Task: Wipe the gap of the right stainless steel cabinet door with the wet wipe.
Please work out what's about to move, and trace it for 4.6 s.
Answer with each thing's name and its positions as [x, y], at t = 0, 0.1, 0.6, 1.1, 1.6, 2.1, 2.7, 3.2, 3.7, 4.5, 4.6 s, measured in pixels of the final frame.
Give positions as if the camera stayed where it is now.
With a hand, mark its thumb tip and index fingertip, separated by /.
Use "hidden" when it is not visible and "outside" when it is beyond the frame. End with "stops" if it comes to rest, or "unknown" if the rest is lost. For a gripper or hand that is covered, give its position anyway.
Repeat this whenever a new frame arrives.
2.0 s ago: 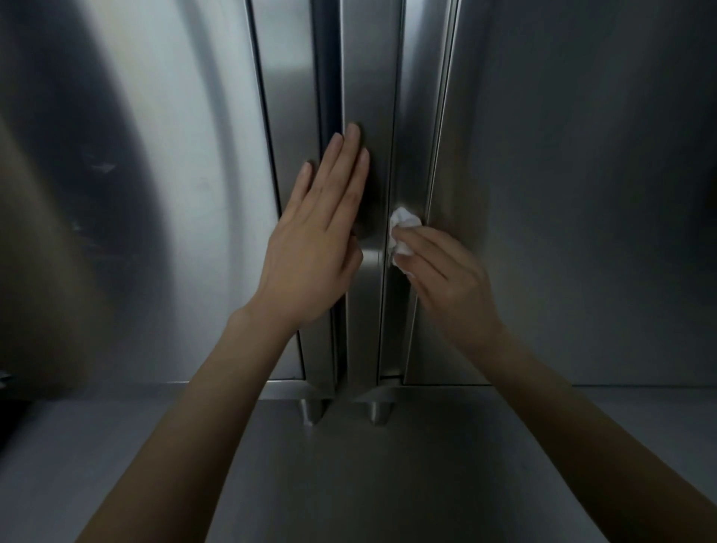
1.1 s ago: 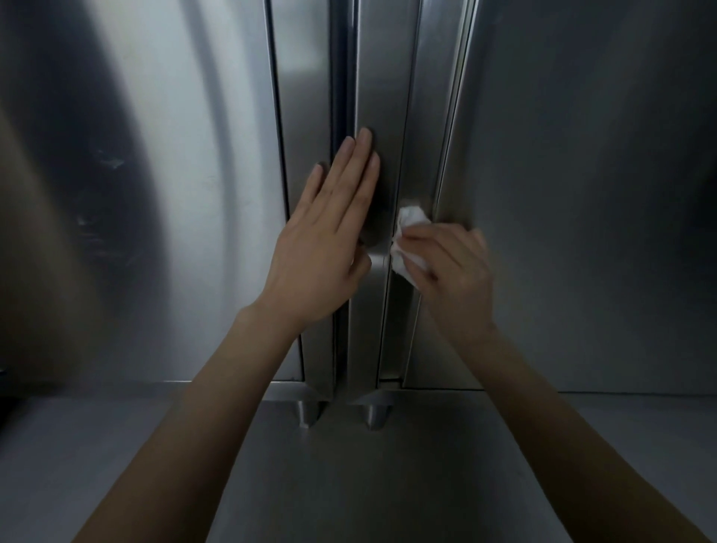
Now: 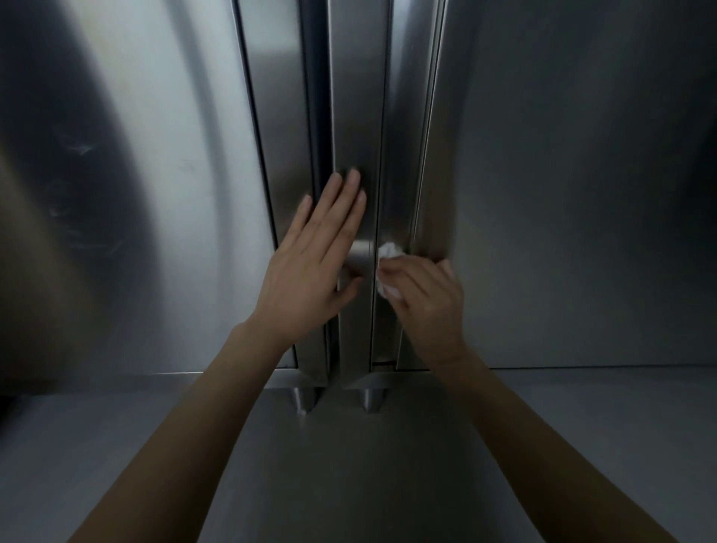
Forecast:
white wet wipe: [388, 268] [385, 304] [385, 305] [380, 357] [385, 291] [396, 167] [390, 242] [397, 188] [432, 187] hidden hidden
left hand: [356, 268]/[354, 188] [356, 267]/[355, 185] [355, 268]/[355, 188] [355, 268]/[354, 187] [347, 266]/[355, 188] [328, 277]/[350, 203] [334, 258]/[352, 172] [329, 259]/[349, 175] [333, 236]/[353, 180] unknown
right hand: [384, 269]/[382, 269] [380, 307]/[381, 309] [379, 309]/[381, 316] [379, 353]/[383, 360] [382, 293]/[386, 294] [396, 167]/[399, 176] [386, 242]/[389, 245] [394, 185]/[390, 192] [435, 178]/[434, 187] unknown

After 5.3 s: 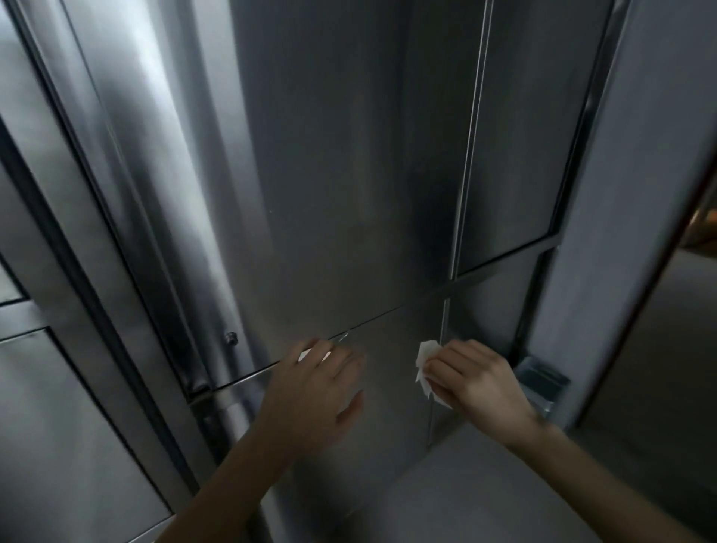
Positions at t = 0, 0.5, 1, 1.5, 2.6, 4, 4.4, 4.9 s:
white wet wipe: [427, 368] [551, 308] [567, 267] [551, 207] [510, 115] outside outside outside
left hand: [359, 387]/[359, 358] [507, 327]/[485, 310] [523, 271]/[507, 259] [520, 214]/[505, 208] [477, 120]/[471, 85] [472, 28]/outside stops
right hand: [428, 369]/[435, 377] [556, 306]/[557, 317] [571, 269]/[577, 271] [554, 213]/[556, 210] [510, 119]/[515, 114] outside outside outside

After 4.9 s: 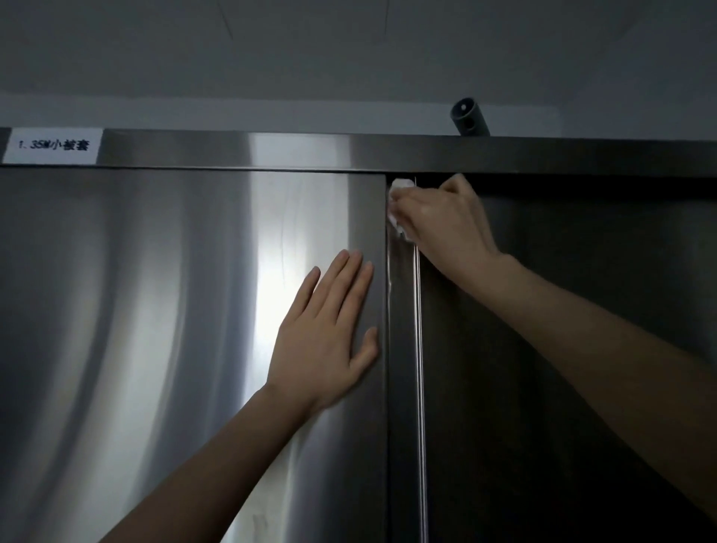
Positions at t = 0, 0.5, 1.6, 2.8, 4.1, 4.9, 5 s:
white wet wipe: [398, 205] [396, 282] [399, 388] [399, 208] [404, 476] [398, 534] [399, 439]
left hand: [373, 321]/[365, 264] [372, 320]/[363, 263] [365, 353]/[358, 293] [366, 355]/[360, 293] [364, 428]/[358, 355] [362, 479]/[362, 403] [361, 478]/[361, 404]
right hand: [400, 207]/[392, 205] [403, 289]/[400, 292] [402, 401]/[397, 393] [404, 211]/[401, 202] [399, 485]/[401, 469] outside/[399, 534] [397, 447]/[397, 437]

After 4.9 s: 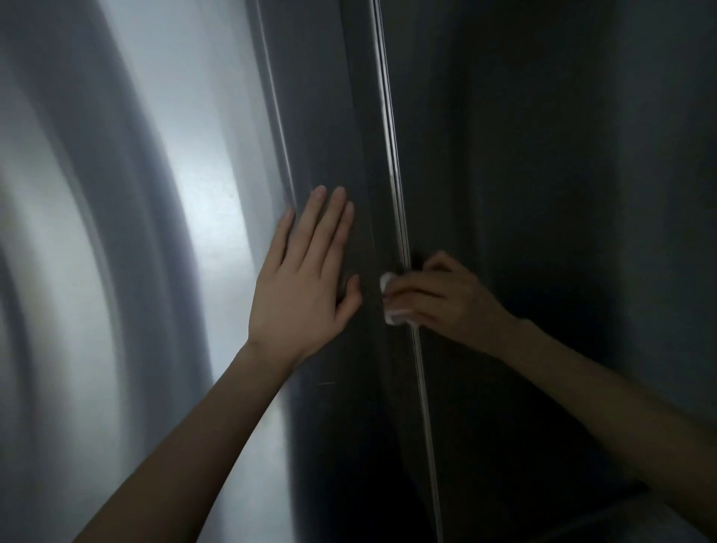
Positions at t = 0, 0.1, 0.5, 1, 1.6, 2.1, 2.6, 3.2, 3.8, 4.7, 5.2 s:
white wet wipe: [390, 298] [382, 224] [399, 344] [388, 292] [396, 312] [380, 198] [386, 237] [400, 345] [406, 388] [416, 482] [422, 506]
left hand: [354, 261]/[342, 198] [353, 262]/[341, 199] [352, 261]/[342, 199] [352, 263]/[341, 199] [352, 265]/[340, 202] [352, 267]/[340, 204] [353, 263]/[340, 203] [374, 391]/[370, 337] [374, 389]/[371, 337] [375, 501]/[378, 443] [375, 500]/[377, 443]
right hand: [394, 303]/[390, 299] [382, 229]/[380, 224] [399, 350]/[392, 346] [388, 296]/[381, 281] [401, 314]/[393, 306] [380, 202]/[376, 191] [385, 240]/[384, 233] [397, 348]/[395, 337] [402, 398]/[398, 380] [419, 511]/[411, 499] [430, 520]/[428, 516]

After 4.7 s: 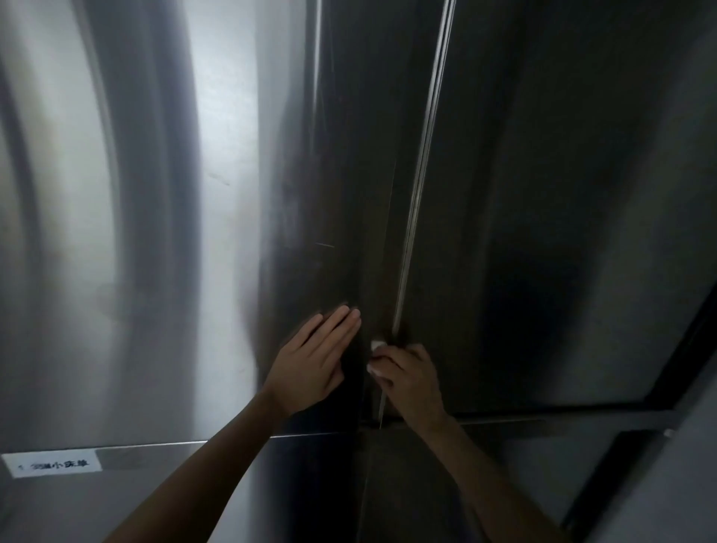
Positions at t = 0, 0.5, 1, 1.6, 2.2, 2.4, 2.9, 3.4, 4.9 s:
white wet wipe: [378, 353] [377, 371] [384, 326] [366, 402] [368, 424] [373, 394] [367, 428] [357, 473] [353, 484]
left hand: [341, 357]/[354, 315] [341, 356]/[354, 314] [344, 359]/[354, 313] [346, 418]/[346, 381] [348, 420]/[348, 387] [350, 418]/[347, 387] [351, 431]/[350, 403] [332, 470]/[334, 446] [331, 467]/[333, 444]
right hand: [373, 374]/[370, 362] [381, 383]/[380, 379] [377, 329]/[378, 317] [364, 414]/[361, 410] [365, 424]/[367, 423] [373, 395]/[373, 388] [365, 429]/[369, 425] [358, 483]/[355, 471] [357, 489]/[354, 477]

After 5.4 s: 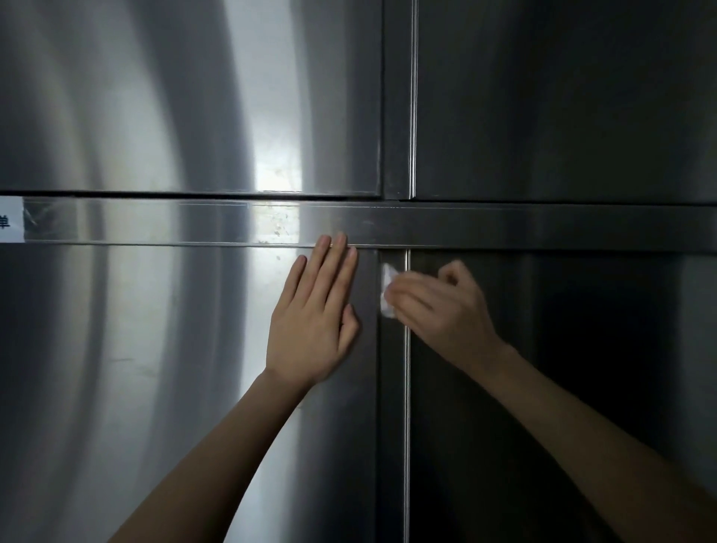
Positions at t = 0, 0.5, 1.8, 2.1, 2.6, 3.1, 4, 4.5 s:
white wet wipe: [388, 290] [388, 367] [384, 443] [389, 481] [383, 462] [384, 485] outside outside
left hand: [345, 295]/[347, 243] [345, 300]/[347, 247] [341, 494]/[347, 440] [349, 496]/[348, 437] [349, 510]/[346, 444] [355, 526]/[349, 464] outside/[341, 521] outside/[342, 533]
right hand: [397, 282]/[399, 294] [396, 377]/[395, 378] [388, 449]/[386, 445] [392, 487]/[390, 482] [380, 466]/[386, 452] [386, 494]/[386, 480] outside/[390, 541] outside

